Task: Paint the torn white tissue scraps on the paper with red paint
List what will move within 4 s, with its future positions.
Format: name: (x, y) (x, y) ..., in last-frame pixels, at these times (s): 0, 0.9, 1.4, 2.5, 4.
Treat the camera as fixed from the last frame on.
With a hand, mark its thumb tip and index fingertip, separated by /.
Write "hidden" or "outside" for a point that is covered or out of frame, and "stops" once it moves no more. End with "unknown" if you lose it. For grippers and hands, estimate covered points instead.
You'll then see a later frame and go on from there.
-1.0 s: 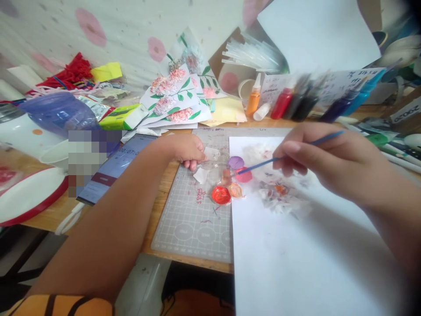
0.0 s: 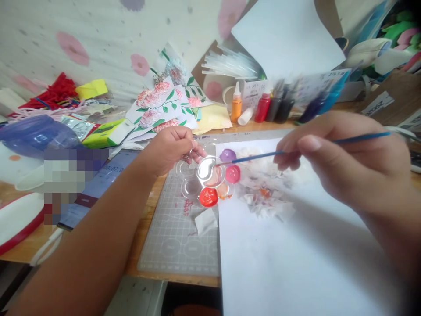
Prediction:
blue paintbrush: (299, 150) (303, 156) (301, 159) (296, 134) hidden
clear plastic paint palette: (210, 172) (214, 160) (212, 160) (221, 164) (223, 167)
left hand: (196, 146)/(185, 149) (200, 133)/(208, 128) (201, 135)/(209, 134) (204, 135)/(210, 134) (205, 137)/(213, 134)
right hand: (291, 149)/(290, 168) (292, 157)/(290, 168) (288, 159)/(287, 171) (307, 118)/(309, 131) unknown

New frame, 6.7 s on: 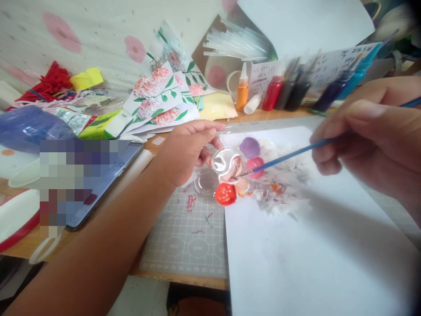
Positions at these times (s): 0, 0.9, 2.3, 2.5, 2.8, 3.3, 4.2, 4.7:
blue paintbrush: (322, 142) (355, 139) (385, 152) (400, 147) outside (377, 135) (387, 146) (393, 152)
clear plastic paint palette: (230, 166) (198, 138) (200, 143) (201, 143) stops
left hand: (217, 133)/(224, 130) (186, 130)/(189, 123) (192, 134)/(194, 127) stops
right hand: (333, 114)/(332, 136) (408, 115)/(384, 129) (393, 131)/(401, 142) unknown

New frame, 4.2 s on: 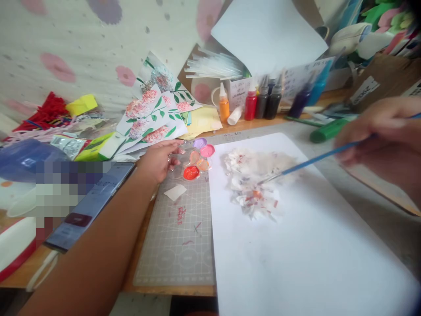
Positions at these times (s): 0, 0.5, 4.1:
left hand: (179, 147)/(183, 143) (179, 147)/(183, 143) (212, 158)/(211, 165)

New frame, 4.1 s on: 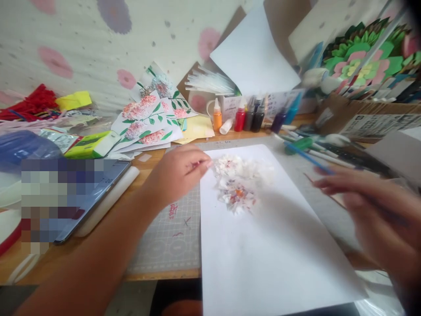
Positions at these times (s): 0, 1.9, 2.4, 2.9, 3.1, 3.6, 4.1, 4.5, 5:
wooden sculpting stick: (322, 190) (322, 190) (322, 190) (322, 190) (322, 190) (322, 190) (322, 190) (322, 190) (311, 182)
small white tissue piece: hidden hidden (317, 170) (271, 196) (267, 193) (245, 172) (247, 183) (250, 186) (255, 188)
left hand: (206, 161)/(204, 167) (164, 175)/(153, 187) (211, 188)/(207, 169) (276, 194)/(261, 191) (270, 192)/(262, 184) (251, 172)/(251, 160) (248, 183)/(256, 177) (247, 184)/(254, 178) (251, 188)/(261, 180)

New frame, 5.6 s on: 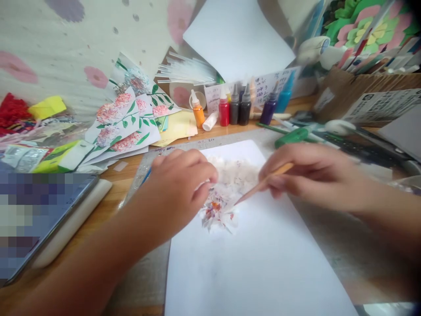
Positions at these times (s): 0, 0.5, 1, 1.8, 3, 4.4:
wooden sculpting stick: (263, 183) (251, 191) (247, 198) (343, 105) (251, 194) (248, 199)
left hand: (205, 182)/(212, 185) (202, 174)/(202, 169) (193, 169)/(194, 163) (175, 148)/(167, 143) (222, 209)/(220, 215) (218, 208)/(215, 214)
right hand: (279, 174)/(280, 183) (260, 188)/(261, 200) (260, 200)/(258, 211) (335, 112)/(328, 130) (261, 189)/(259, 195) (256, 197)/(254, 204)

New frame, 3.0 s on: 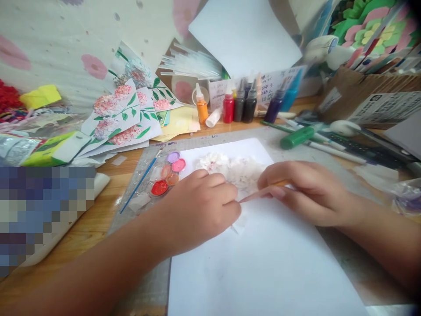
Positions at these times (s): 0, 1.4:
right hand: (272, 186)/(269, 192) (267, 195)/(264, 201)

